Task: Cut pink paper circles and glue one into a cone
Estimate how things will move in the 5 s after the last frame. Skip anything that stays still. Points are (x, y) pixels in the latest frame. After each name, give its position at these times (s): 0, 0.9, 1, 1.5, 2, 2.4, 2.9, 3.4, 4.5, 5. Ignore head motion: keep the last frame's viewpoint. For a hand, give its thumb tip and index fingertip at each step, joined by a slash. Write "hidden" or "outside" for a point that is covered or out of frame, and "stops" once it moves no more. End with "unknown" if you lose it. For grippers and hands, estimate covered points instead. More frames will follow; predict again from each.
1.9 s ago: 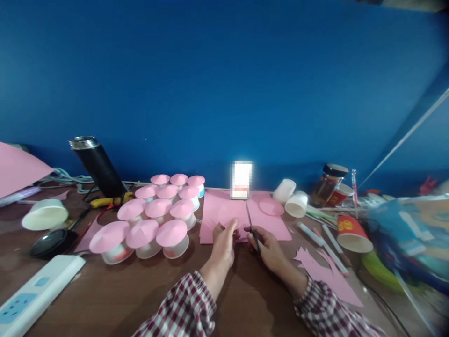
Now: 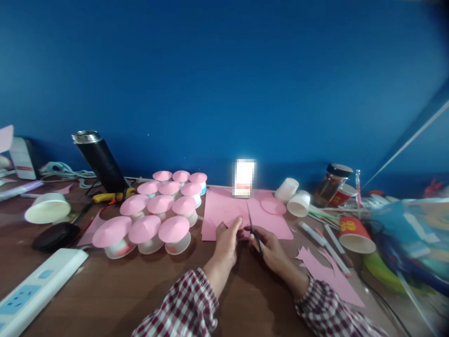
right hand: (248, 235)/(243, 229) (249, 235)/(243, 229) (248, 234)/(243, 229) (248, 234)/(242, 230) (249, 234)/(242, 230) (248, 234)/(242, 230) (248, 234)/(242, 230) (248, 234)/(243, 230) (254, 227)/(248, 225) (253, 228)/(247, 225)

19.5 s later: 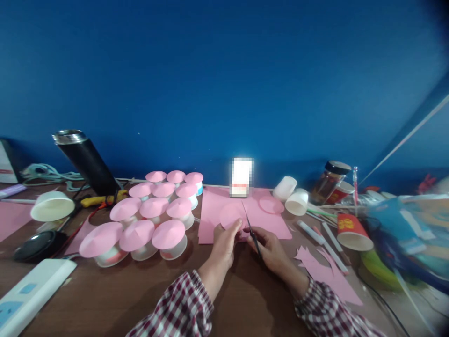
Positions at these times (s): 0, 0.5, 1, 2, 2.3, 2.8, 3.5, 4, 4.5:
right hand: (246, 237)/(244, 238) (247, 237)/(243, 236) (247, 237)/(243, 235) (247, 237)/(246, 241) (249, 233)/(245, 232) (252, 233)/(247, 224) (247, 237)/(242, 230) stops

